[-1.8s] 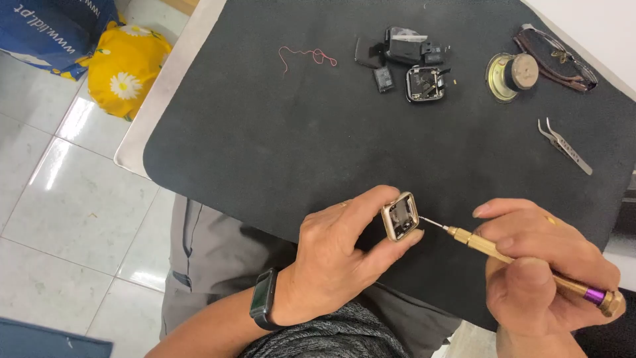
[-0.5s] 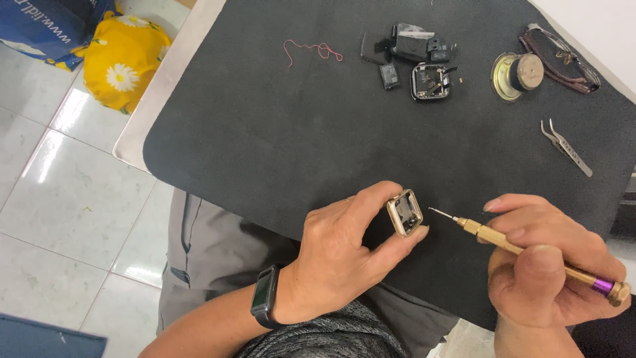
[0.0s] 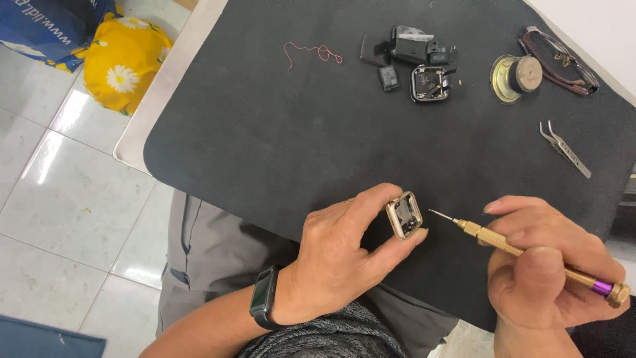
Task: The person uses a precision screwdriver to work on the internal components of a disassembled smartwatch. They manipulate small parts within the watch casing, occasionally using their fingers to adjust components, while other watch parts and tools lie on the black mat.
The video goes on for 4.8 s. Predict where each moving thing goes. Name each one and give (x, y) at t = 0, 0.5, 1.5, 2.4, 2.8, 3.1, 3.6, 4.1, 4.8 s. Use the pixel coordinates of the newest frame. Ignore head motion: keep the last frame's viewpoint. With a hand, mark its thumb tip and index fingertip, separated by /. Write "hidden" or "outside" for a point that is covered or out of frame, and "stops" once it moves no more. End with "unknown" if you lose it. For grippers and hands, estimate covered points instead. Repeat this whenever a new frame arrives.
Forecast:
gold open smartwatch casing: (404, 215) (404, 214) (431, 223) (403, 221) (403, 221) (403, 221) (403, 221) (414, 227) (431, 215)
gold precision screwdriver: (529, 256) (529, 256) (609, 115) (608, 117) (621, 120) outside (610, 146) (594, 141) (529, 237)
left hand: (417, 224)/(401, 202) (415, 223)/(401, 202) (437, 241)/(433, 200) (539, 77)/(527, 79) (541, 73)/(521, 93) (557, 67)/(534, 74) (473, 205)/(468, 176) (415, 238)/(419, 218) (451, 208)/(451, 207)
right hand: (542, 247)/(520, 248) (544, 248)/(521, 246) outside/(594, 108) outside/(588, 107) outside/(609, 112) outside (590, 139)/(585, 149) (582, 134)/outside (529, 218)/(562, 215)

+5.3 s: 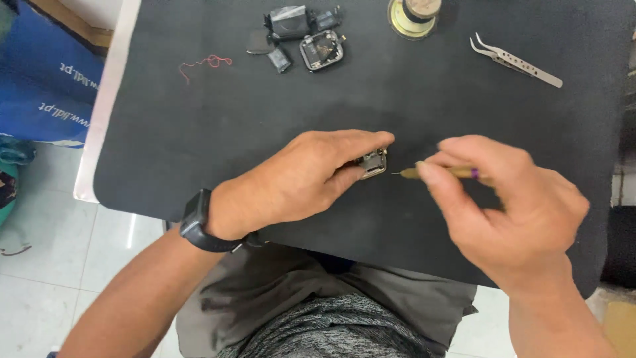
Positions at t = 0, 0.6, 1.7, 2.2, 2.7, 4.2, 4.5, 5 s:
gold open smartwatch casing: (372, 163) (379, 178) (361, 167) (312, 152) (234, 131) (243, 141) (241, 142) (233, 141)
gold precision screwdriver: (452, 173) (448, 208) (446, 217) (357, 190) (279, 171) (282, 169) (284, 171) (313, 97)
left hand: (360, 172)/(390, 136) (367, 176)/(373, 167) (344, 162)/(352, 170) (276, 165)/(280, 163) (190, 151)/(186, 149) (219, 152)/(198, 120) (216, 155)/(192, 116) (229, 156)/(210, 124)
right hand: (441, 146)/(453, 146) (437, 190)/(437, 188) (459, 212)/(473, 220) (345, 169)/(331, 143) (261, 130)/(256, 124) (239, 120)/(246, 144) (241, 118)/(248, 147) (306, 17)/(301, 27)

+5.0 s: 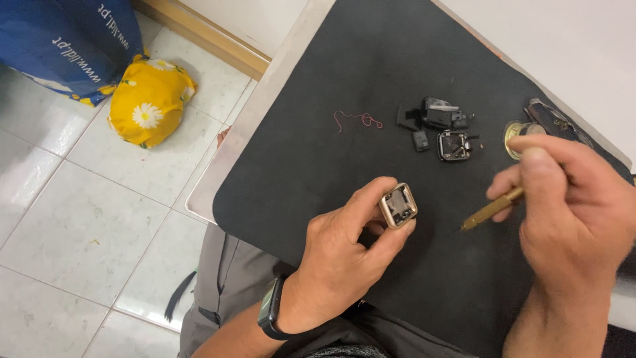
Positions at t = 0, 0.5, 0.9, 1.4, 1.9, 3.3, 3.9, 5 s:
gold open smartwatch casing: (397, 205) (398, 204) (398, 203) (400, 202) (398, 203) (397, 201) (397, 192) hidden
gold precision screwdriver: (502, 203) (501, 226) (475, 229) (471, 226) (470, 226) hidden hidden hidden
left hand: (406, 223)/(398, 189) (399, 217)/(399, 199) (399, 218)/(399, 197) (401, 214)/(402, 197) (398, 214)/(402, 197) (401, 214)/(400, 190) (386, 214)/(402, 188) (382, 217)/(373, 227)
right hand: (536, 149)/(513, 146) (494, 213)/(519, 198) (480, 229)/(481, 215) (471, 214)/(478, 210) (462, 217)/(471, 210) (436, 197)/(458, 213) (470, 211)/(472, 237) (473, 217)/(460, 228)

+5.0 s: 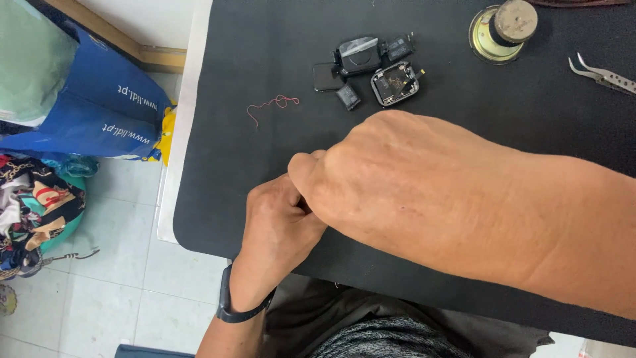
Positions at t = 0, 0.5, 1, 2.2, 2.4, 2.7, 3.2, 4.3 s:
left hand: (320, 198)/(295, 216) (324, 194)/(291, 216) (314, 200)/(297, 224) (321, 197)/(290, 221) (330, 193)/(288, 219) (330, 194)/(293, 217) (337, 192)/(299, 218) (340, 196)/(342, 149)
right hand: (386, 176)/(361, 197) (373, 172)/(337, 199) (344, 168)/(338, 201) (348, 168)/(334, 198) (378, 171)/(351, 201) (363, 163)/(355, 196) (368, 157)/(346, 188) (350, 143)/(327, 140)

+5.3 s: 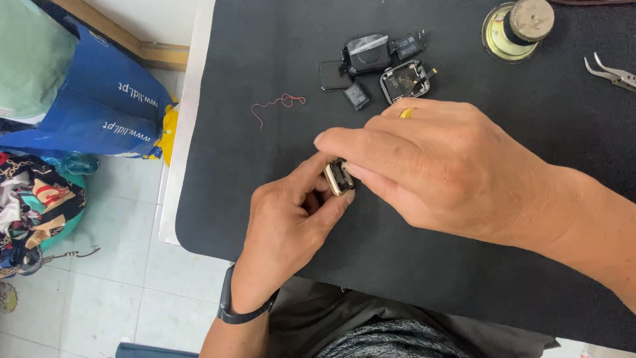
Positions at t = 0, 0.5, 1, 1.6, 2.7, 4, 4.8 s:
gold open smartwatch casing: (339, 177) (338, 179) (336, 186) (333, 183) (334, 189) (453, 205) (534, 39)
left hand: (345, 197)/(346, 148) (344, 197)/(344, 146) (339, 197)/(322, 205) (344, 195)/(324, 204) (342, 195)/(326, 205) (459, 253)/(522, 188) (509, 46)/outside
right hand: (349, 147)/(329, 139) (345, 146)/(335, 149) (354, 155)/(306, 161) (350, 146)/(349, 169) (346, 146)/(329, 163) (479, 174)/(440, 168) (599, 15)/(508, 39)

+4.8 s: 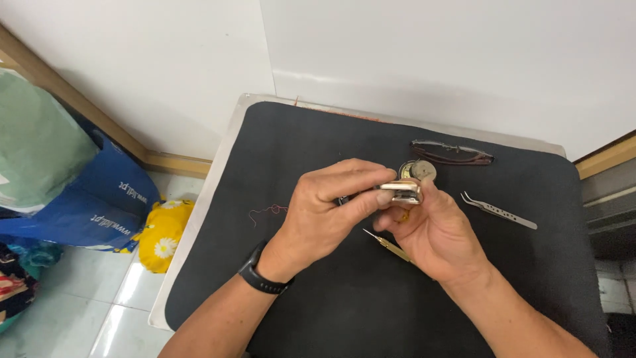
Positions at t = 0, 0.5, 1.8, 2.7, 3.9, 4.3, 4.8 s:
gold open smartwatch casing: (400, 192) (400, 194) (416, 200) (405, 194) (385, 222) (328, 263) (327, 258)
left hand: (385, 196)/(394, 175) (384, 194)/(386, 183) (391, 207)/(402, 194) (392, 201)/(398, 201) (366, 217)/(361, 199) (302, 283)/(296, 268) (295, 271)/(287, 268)
right hand: (429, 183)/(395, 189) (424, 185)/(389, 201) (440, 190)/(403, 199) (422, 183)/(403, 210) (397, 227)/(377, 199) (352, 249)/(334, 244) (359, 237)/(335, 242)

